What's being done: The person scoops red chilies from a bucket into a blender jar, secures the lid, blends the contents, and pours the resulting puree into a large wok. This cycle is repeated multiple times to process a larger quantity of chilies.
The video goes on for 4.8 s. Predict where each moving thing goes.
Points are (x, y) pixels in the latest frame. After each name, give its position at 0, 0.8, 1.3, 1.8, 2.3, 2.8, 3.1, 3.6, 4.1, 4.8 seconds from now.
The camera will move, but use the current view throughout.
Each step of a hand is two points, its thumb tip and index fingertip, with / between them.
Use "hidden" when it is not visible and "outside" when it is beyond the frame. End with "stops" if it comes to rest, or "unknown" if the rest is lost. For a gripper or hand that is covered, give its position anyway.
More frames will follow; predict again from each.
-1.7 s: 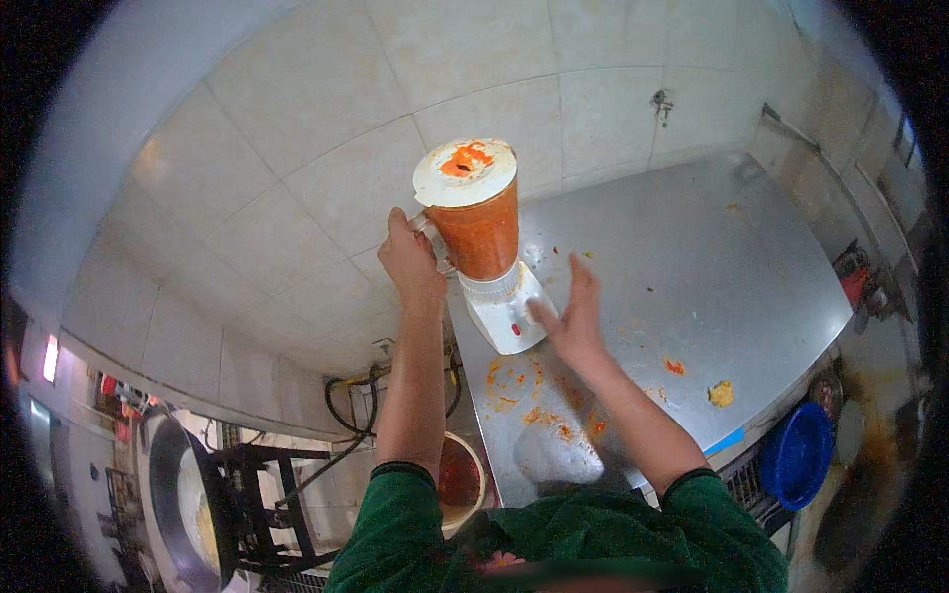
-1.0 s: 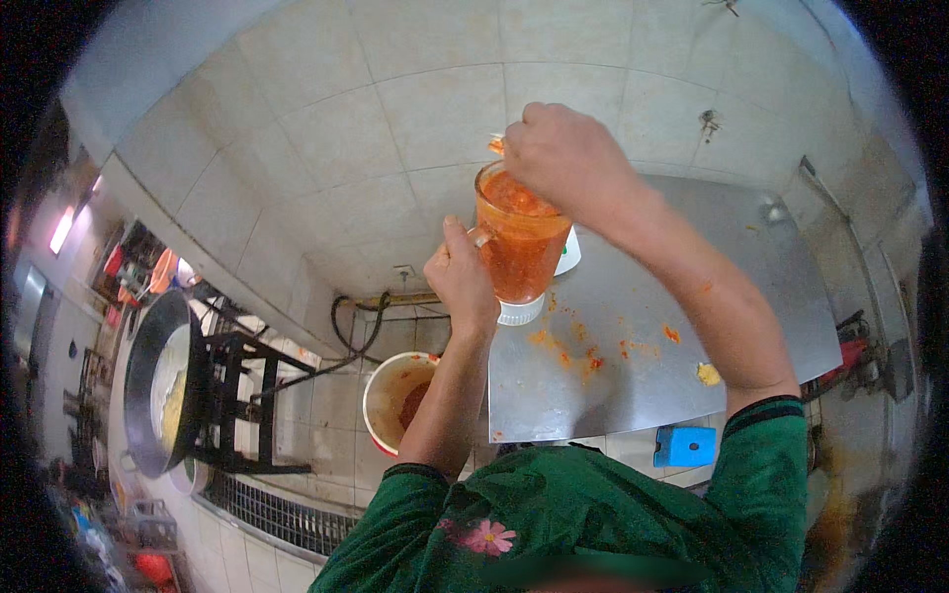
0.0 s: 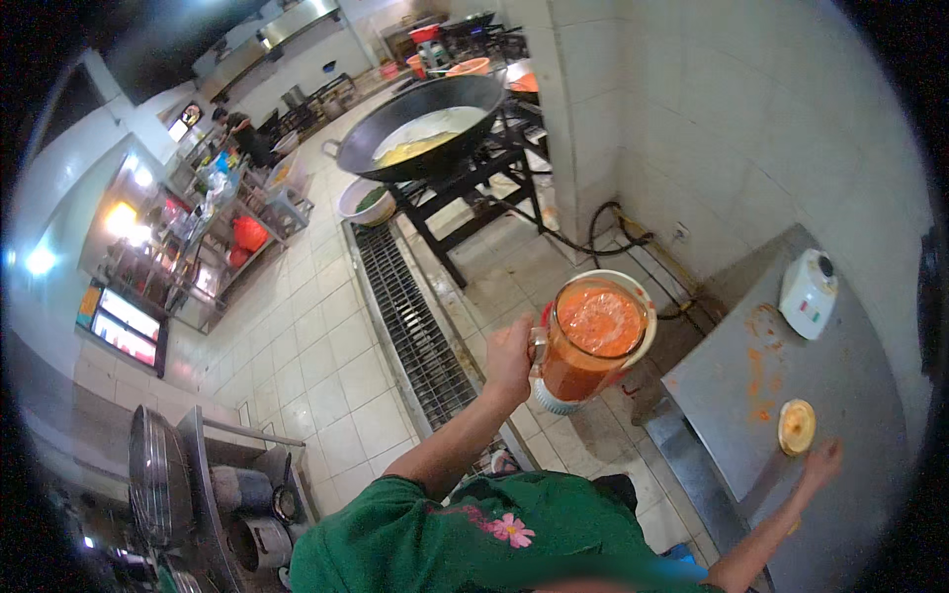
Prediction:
clear blender jar with white collar: (587, 347) (445, 221) (460, 101) (498, 48) (505, 48) (517, 49) (479, 40) (482, 125) (519, 222) (762, 247)
left hand: (527, 314)/(537, 337) (411, 216)/(418, 232) (422, 87)/(423, 96) (487, 22)/(488, 29) (540, 35)/(538, 38) (521, 36)/(520, 38) (473, 15)/(471, 20) (456, 95)/(457, 102) (506, 210)/(501, 214) (749, 203)/(737, 206)
right hand: (829, 439)/(837, 439) (752, 269)/(766, 267) (572, 33)/(580, 23) (535, 7)/outside (539, 11)/outside (536, 9)/outside (536, 16)/outside (577, 280)/(589, 277) (538, 394)/(546, 398) (522, 492)/(522, 502)

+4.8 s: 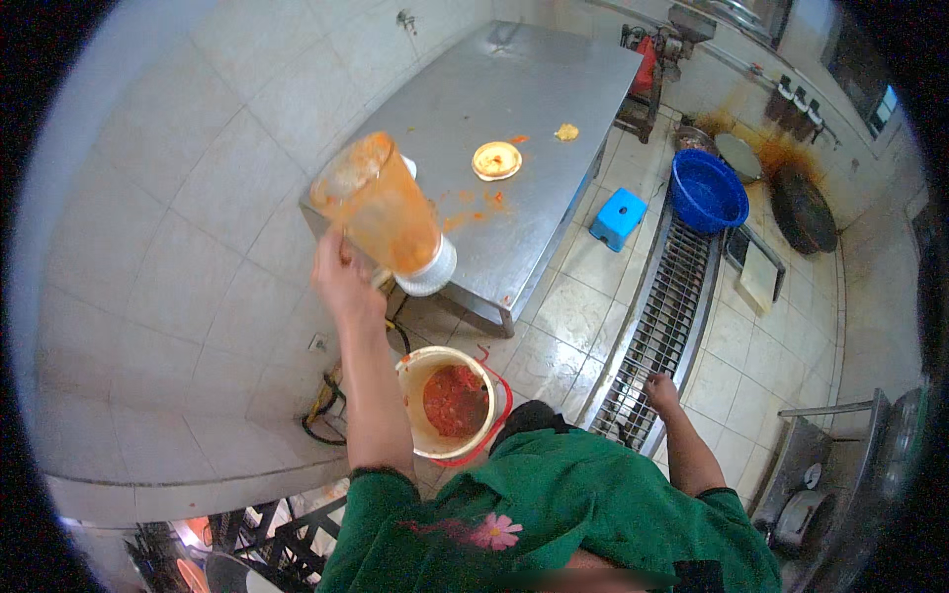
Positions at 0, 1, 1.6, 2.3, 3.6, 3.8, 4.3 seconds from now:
clear blender jar with white collar: (385, 213) (423, 96) hidden hidden hidden hidden hidden
yellow fried fritter: (566, 132) (566, 132) (677, 254) (766, 424) hidden hidden hidden
left hand: (336, 232)/(342, 247) (562, 129)/(551, 118) (565, 131)/(561, 122) (775, 425)/(770, 429) unknown
right hand: (643, 383)/(648, 379) (668, 404)/(676, 408) (586, 507)/(582, 512) (618, 549)/(613, 551) outside outside outside

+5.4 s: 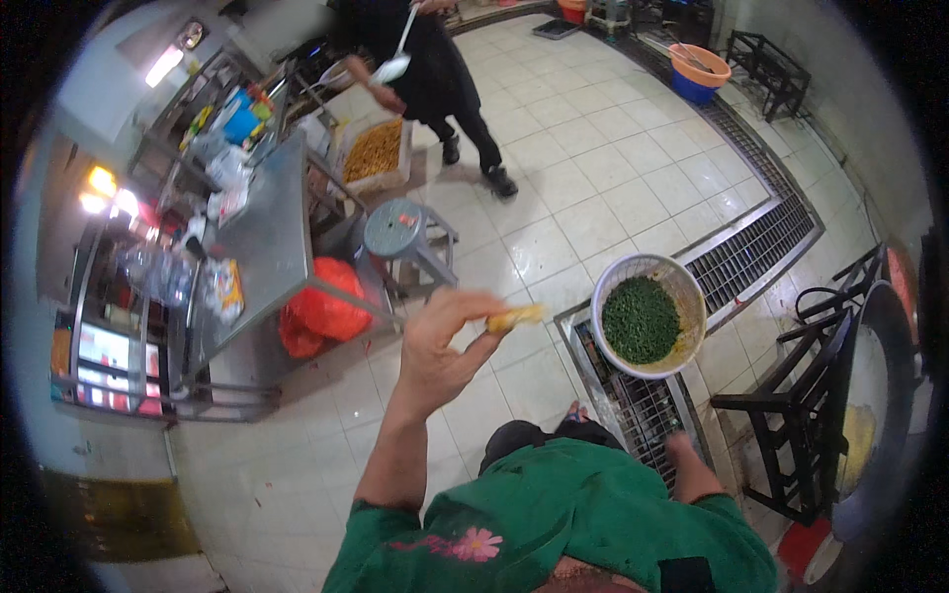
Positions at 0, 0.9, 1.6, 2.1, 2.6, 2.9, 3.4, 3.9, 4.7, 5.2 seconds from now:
yellow fried fritter: (515, 317) (557, 141) (547, 42) (561, 76) (560, 46) (579, 9) outside outside outside outside
long metal spatula with wooden handle: (700, 61) (700, 61) (700, 61) (700, 61) (700, 61) (700, 61) (700, 61) (700, 61) (693, 61) outside
left hand: (499, 332)/(494, 312) (556, 142)/(552, 142) (548, 42)/(544, 43) (564, 77)/(558, 79) (563, 44)/(560, 48) (579, 9)/(577, 9) (551, 8)/(548, 8) outside outside outside
right hand: (664, 449)/(667, 446) (676, 282)/(681, 285) (680, 153)/(679, 157) (682, 126)/(685, 132) (666, 63)/(668, 67) (680, 83)/(680, 86) (656, 33)/(658, 38) (650, 43)/(650, 47) (676, 53)/(673, 55) outside

